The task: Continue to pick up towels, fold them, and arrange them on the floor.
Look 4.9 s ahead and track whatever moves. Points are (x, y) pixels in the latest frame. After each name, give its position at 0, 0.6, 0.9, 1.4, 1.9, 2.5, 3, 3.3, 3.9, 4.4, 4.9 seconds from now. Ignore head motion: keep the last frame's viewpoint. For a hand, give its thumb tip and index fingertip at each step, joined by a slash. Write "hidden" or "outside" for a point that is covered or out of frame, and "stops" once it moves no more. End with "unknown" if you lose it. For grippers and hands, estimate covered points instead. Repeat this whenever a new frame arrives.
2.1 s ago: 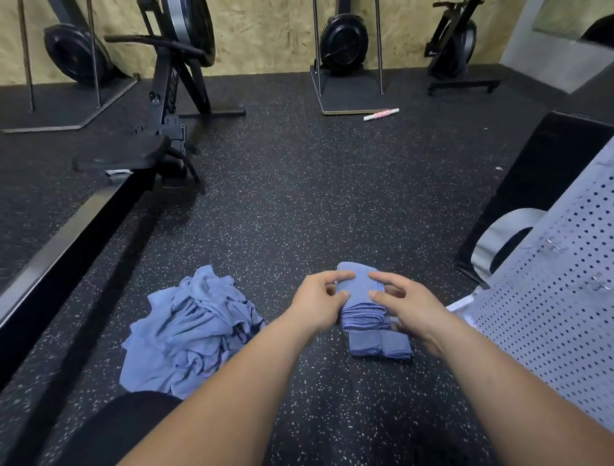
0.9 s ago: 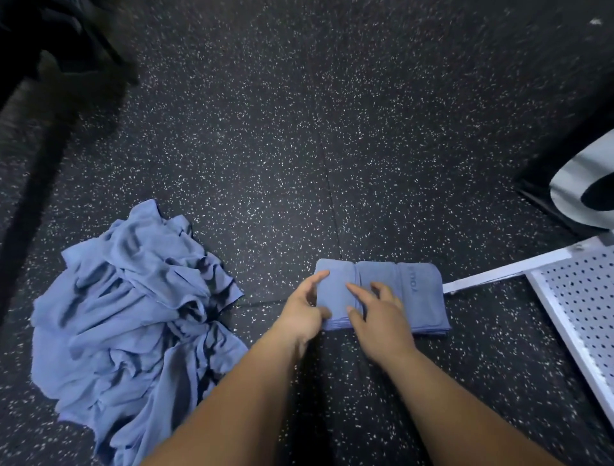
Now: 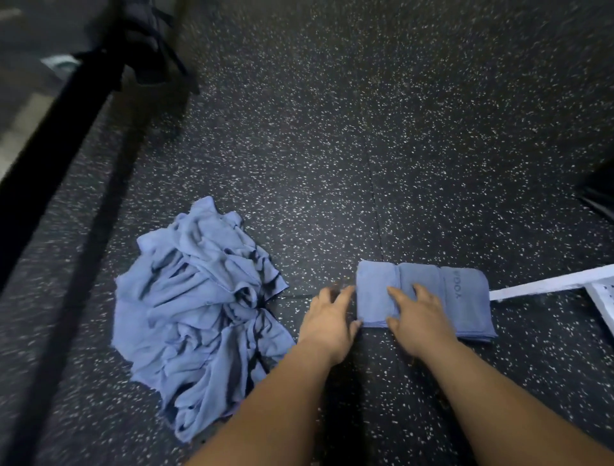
blue towel: hidden hidden hidden (159, 304) outside hidden outside outside (496, 404) (563, 406) (550, 455)
left hand: (357, 320)/(352, 283) (228, 330)/(221, 284) (222, 301)/(212, 264) (128, 286)/(134, 290) outside unknown
right hand: (388, 313)/(390, 283) (299, 327)/(301, 291) (299, 324)/(304, 288) (264, 308)/(273, 270) (19, 413)/(51, 319) unknown

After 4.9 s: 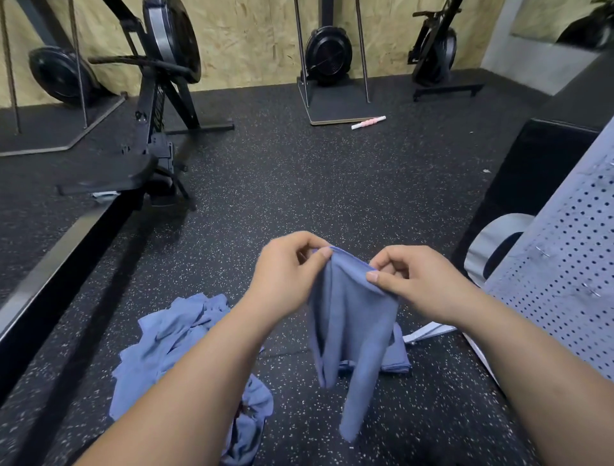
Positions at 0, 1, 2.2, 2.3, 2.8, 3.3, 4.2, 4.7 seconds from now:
blue towel: (353, 319) (344, 329) (333, 330) (334, 324) (362, 328) (339, 292) (344, 278) (345, 275)
left hand: (326, 251)/(327, 254) (318, 255)/(318, 258) (342, 268)/(346, 248) (347, 265)/(350, 249) (347, 270)/(348, 257) (273, 224)/(272, 224) (266, 238)/(265, 239) (249, 240)/(251, 242)
right hand: (368, 277)/(373, 280) (373, 271)/(378, 272) (356, 272)/(364, 271) (358, 269)/(369, 265) (357, 274)/(361, 272) (394, 271)/(399, 268) (433, 236)/(432, 232) (412, 243)/(415, 241)

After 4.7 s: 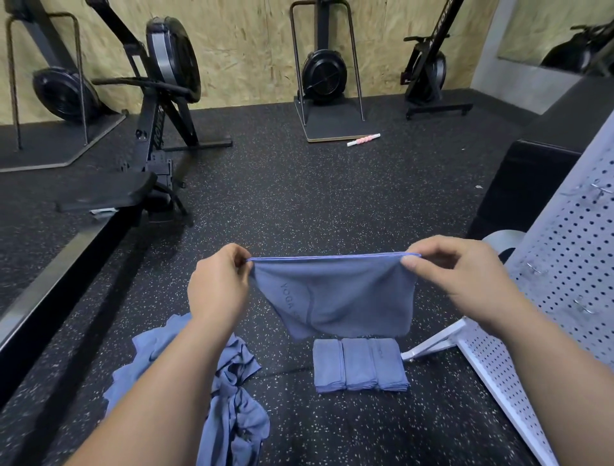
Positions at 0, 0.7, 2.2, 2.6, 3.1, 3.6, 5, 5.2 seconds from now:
blue towel: (341, 293) (346, 291) (341, 331) (355, 310) (341, 306) (344, 311) (328, 294) (326, 297)
left hand: (246, 258)/(248, 260) (248, 258)/(251, 264) (331, 286)/(343, 280) (317, 291)/(318, 278) (301, 268)/(300, 266) (305, 272)/(301, 271) (284, 241)/(291, 234) (260, 235)/(263, 232)
right hand: (405, 262)/(408, 260) (412, 257)/(411, 255) (343, 290)/(343, 279) (366, 270)/(366, 269) (379, 279)/(381, 277) (382, 279)/(385, 278) (364, 330)/(378, 318) (378, 314)/(380, 305)

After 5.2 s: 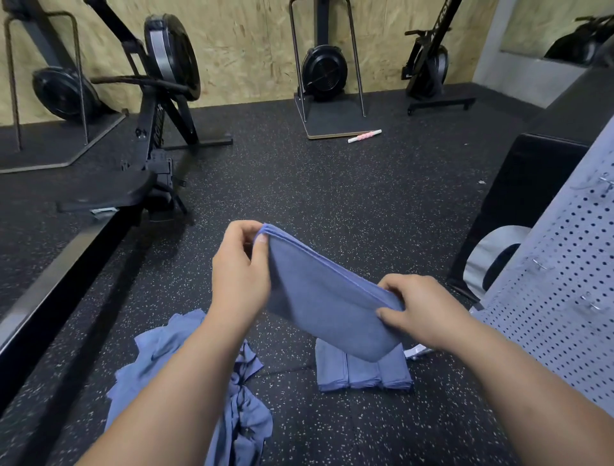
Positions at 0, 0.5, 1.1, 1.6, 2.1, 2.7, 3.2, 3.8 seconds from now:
blue towel: (328, 296) (339, 284) (360, 323) (358, 330) (350, 325) (351, 308) (356, 288) (349, 271)
left hand: (260, 234)/(263, 231) (252, 254)/(256, 254) (359, 302)/(353, 291) (357, 305)/(342, 289) (355, 303)/(353, 282) (349, 296)/(352, 279) (314, 255)/(298, 219) (266, 248)/(266, 248)
right hand: (381, 313)/(383, 304) (397, 262)/(404, 265) (370, 295)/(369, 282) (369, 283)/(381, 278) (376, 274)/(385, 271) (379, 284)/(378, 257) (410, 262)/(424, 261) (425, 255)/(433, 257)

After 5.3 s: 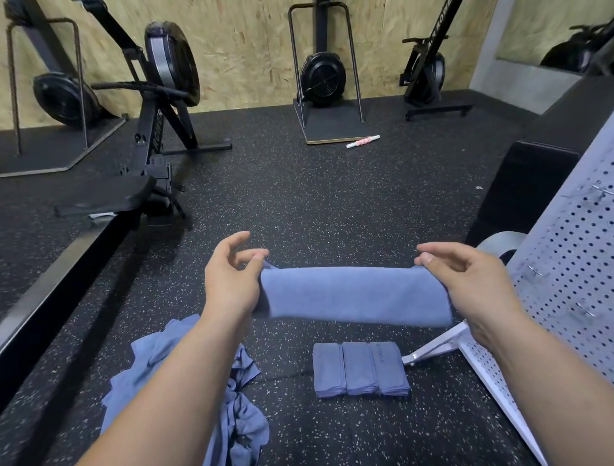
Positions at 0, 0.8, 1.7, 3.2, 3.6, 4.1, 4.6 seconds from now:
blue towel: (353, 295) (354, 278) (354, 291) (360, 319) (364, 328) (343, 368) (304, 376)
left hand: (256, 256)/(249, 234) (279, 265)/(279, 250) (285, 268)/(282, 279) (360, 283)/(349, 297) (358, 302)/(345, 305) (336, 369)/(332, 340) (299, 391)/(301, 363)
right hand: (422, 255)/(419, 247) (426, 265)/(421, 254) (420, 265)/(421, 271) (367, 290)/(362, 288) (372, 324)/(373, 304) (355, 383)/(357, 345) (315, 391)/(313, 363)

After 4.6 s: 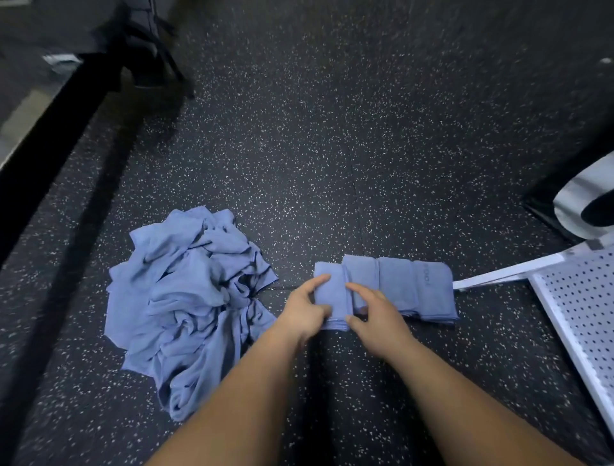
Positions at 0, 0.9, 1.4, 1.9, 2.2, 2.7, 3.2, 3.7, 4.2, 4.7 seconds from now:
blue towel: (332, 295) (331, 276) (326, 282) stops
blue towel: hidden hidden hidden (183, 300) (148, 305) (43, 380) outside (371, 420) (426, 311) outside
left hand: (326, 313)/(330, 280) (325, 291)/(329, 262) (275, 305)/(275, 273) (172, 314)/(177, 294) (115, 279)/(121, 267) outside (174, 335)/(165, 319) (364, 224)/(362, 243) (374, 174)/(368, 199) (529, 235)/(533, 233)
right hand: (346, 316)/(346, 283) (335, 305)/(337, 274) (322, 312)/(322, 280) (284, 327)/(286, 289) (249, 326)/(263, 283) (162, 381)/(164, 285) (360, 354)/(329, 395) (480, 291)/(484, 361) outside (575, 295)/(595, 217)

